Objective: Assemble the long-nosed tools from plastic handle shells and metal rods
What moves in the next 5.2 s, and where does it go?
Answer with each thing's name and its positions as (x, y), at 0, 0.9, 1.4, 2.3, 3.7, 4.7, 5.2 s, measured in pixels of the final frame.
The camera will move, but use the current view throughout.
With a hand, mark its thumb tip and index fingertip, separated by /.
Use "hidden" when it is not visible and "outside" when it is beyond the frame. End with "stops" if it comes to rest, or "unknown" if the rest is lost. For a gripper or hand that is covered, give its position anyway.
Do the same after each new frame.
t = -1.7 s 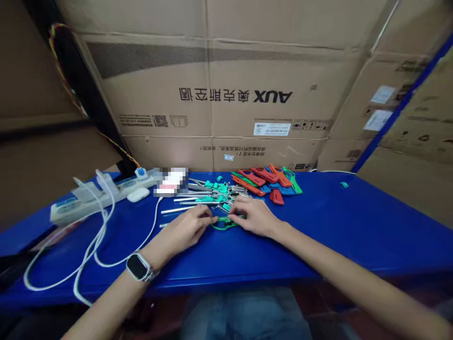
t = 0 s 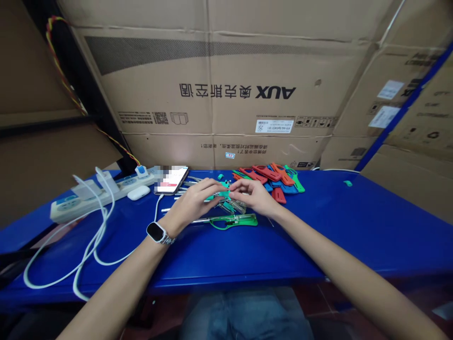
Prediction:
small teal trigger piece: (226, 195) (227, 202) (222, 221) (226, 221) (223, 220) (230, 220) (230, 220)
left hand: (224, 198)/(229, 193) (224, 201)/(228, 201) (219, 217)/(221, 220) (222, 219)/(223, 223) (221, 226)/(221, 229) (239, 185)/(235, 190) (232, 189)/(230, 193)
right hand: (227, 195)/(229, 192) (228, 203)/(231, 208) (236, 228)/(232, 226) (233, 225)/(234, 224) (228, 220)/(230, 222) (251, 187)/(252, 185) (250, 189)/(252, 190)

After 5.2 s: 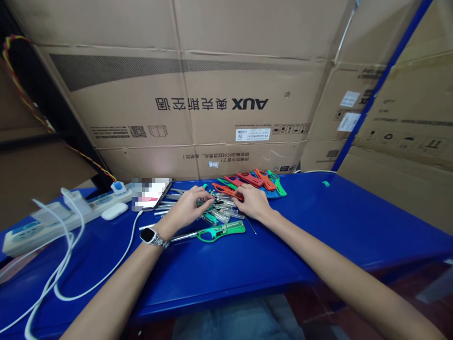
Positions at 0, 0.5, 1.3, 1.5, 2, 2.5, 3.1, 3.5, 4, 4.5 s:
green handle cover shell: (227, 184) (225, 190) (221, 202) (217, 209) (219, 220) (220, 230) stops
left hand: (214, 200)/(213, 204) (218, 190)/(218, 194) (202, 210)/(207, 196) (202, 221)/(205, 205) (204, 231)/(205, 218) (198, 237)/(199, 233) (199, 236)/(200, 234) (196, 238)/(197, 232) (211, 245)/(209, 233) (213, 242)/(212, 231)
right hand: (234, 198)/(236, 199) (235, 190)/(234, 191) (229, 195)/(235, 202) (226, 206)/(229, 204) (227, 226)/(223, 217) (230, 235)/(226, 226) (231, 234)/(228, 227) (228, 236)/(224, 229) stops

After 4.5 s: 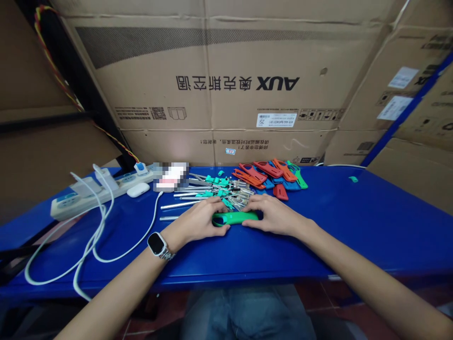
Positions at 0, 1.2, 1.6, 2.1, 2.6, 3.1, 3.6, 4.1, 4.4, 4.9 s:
green long-nosed lighter body with metal rod: (233, 220) (234, 217) (233, 210) (249, 200) (259, 211) (261, 222) (266, 231) (263, 231) (257, 235) (252, 222)
green handle cover shell: (236, 217) (238, 215) (236, 208) (251, 202) (261, 215) (263, 226) (269, 235) (266, 235) (260, 240) (254, 226)
small green collar ring: hidden hidden hidden hidden hidden (219, 162) (212, 164) (216, 166) (218, 170) (237, 180)
left hand: (229, 226)/(229, 216) (220, 215)/(219, 212) (220, 207)/(225, 204) (226, 178)/(229, 164) (217, 171)/(215, 174) (222, 165)/(222, 163) (214, 160)/(220, 162) (222, 164)/(225, 159) (218, 161)/(224, 163) (245, 170)/(252, 178)
right hand: (243, 224)/(242, 216) (244, 224)/(246, 218) (242, 217)/(246, 217) (232, 193)/(227, 190) (244, 184)/(244, 193) (242, 187)/(236, 194) (237, 197)/(235, 204) (235, 194)/(233, 202) (232, 194)/(229, 202) (236, 178)/(227, 191)

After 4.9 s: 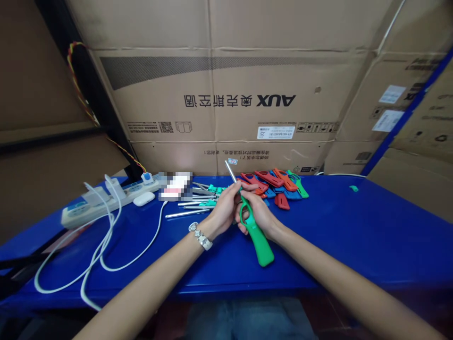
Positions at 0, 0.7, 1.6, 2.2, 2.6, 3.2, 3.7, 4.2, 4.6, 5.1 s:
green long-nosed lighter body with metal rod: (254, 231) (256, 232) (258, 232) (236, 201) (231, 200) (226, 217) (227, 220) (243, 209) (234, 229) (229, 229)
green handle cover shell: (257, 236) (257, 237) (260, 238) (238, 203) (233, 201) (230, 221) (230, 222) (247, 214) (237, 227) (232, 228)
small green collar ring: (239, 190) (241, 190) (232, 185) (225, 180) (222, 188) (214, 188) (220, 188) (225, 187) hidden hidden
left hand: (247, 181)/(253, 188) (243, 181)/(243, 191) (254, 195)/(242, 205) (227, 168)/(229, 177) (228, 171)/(226, 189) (222, 165)/(221, 185) (228, 177)/(217, 197) (177, 159)/(177, 161) (234, 236)/(236, 220) (231, 237)/(231, 225)
right hand: (239, 188)/(230, 201) (248, 184)/(228, 199) (250, 178)/(229, 195) (226, 200)/(228, 207) (220, 204)/(223, 209) (220, 203)/(218, 219) (216, 203)/(219, 219) (240, 209)/(244, 222) (236, 237)/(228, 223) (264, 205)/(262, 208)

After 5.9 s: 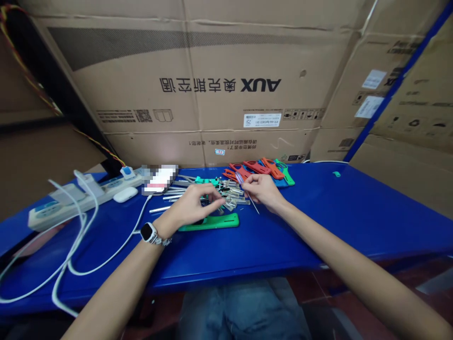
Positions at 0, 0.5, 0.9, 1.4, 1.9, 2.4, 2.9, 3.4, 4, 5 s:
purple-handled screwdriver: (243, 187) (212, 187) (213, 187) (245, 178) (246, 178) (245, 177) (249, 174) (249, 174) (238, 183) (230, 186)
left hand: (226, 202)/(221, 205) (200, 184)/(196, 195) (202, 186)/(198, 197) (219, 208)/(218, 201) (220, 202)/(218, 204) (224, 204)/(222, 202) (230, 229)/(224, 221) (224, 226)/(224, 217) (220, 228)/(214, 216) (220, 228)/(214, 215)
right hand: (240, 187)/(246, 186) (204, 193)/(208, 188) (204, 193)/(209, 189) (234, 182)/(241, 179) (235, 183)/(242, 179) (234, 177)/(240, 179) (239, 172)/(244, 175) (239, 173)/(244, 175) (228, 183)/(233, 186) (220, 192)/(227, 193)

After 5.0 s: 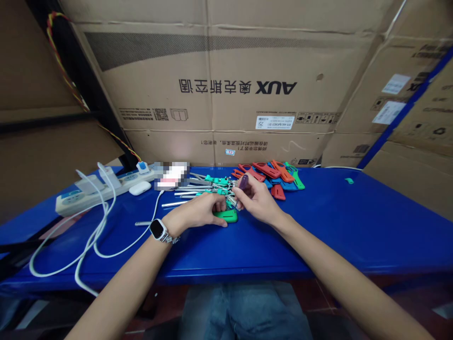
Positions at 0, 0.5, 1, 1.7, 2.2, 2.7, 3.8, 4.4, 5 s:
green long-nosed lighter body with metal rod: (219, 217) (210, 217) stops
green handle cover shell: (224, 215) (214, 215) stops
purple-handled screwdriver: (242, 185) (240, 182) (234, 181) (233, 188) (236, 186) (239, 185) (243, 186) (246, 187) (237, 185)
left hand: (229, 226)/(223, 213) (242, 181)/(239, 177) (236, 176)/(241, 180) (239, 177)/(244, 178) (243, 179)/(248, 181) (241, 176)/(242, 177) (245, 180)/(244, 181) (247, 180)/(241, 182) (233, 191)/(231, 189)
right hand: (232, 190)/(238, 192) (227, 189)/(232, 187) (232, 188)/(228, 191) (232, 189)/(232, 192) (232, 190)/(228, 191) (230, 189)/(231, 186) (230, 190)/(233, 188) (229, 191)/(245, 190) (231, 194)/(235, 193)

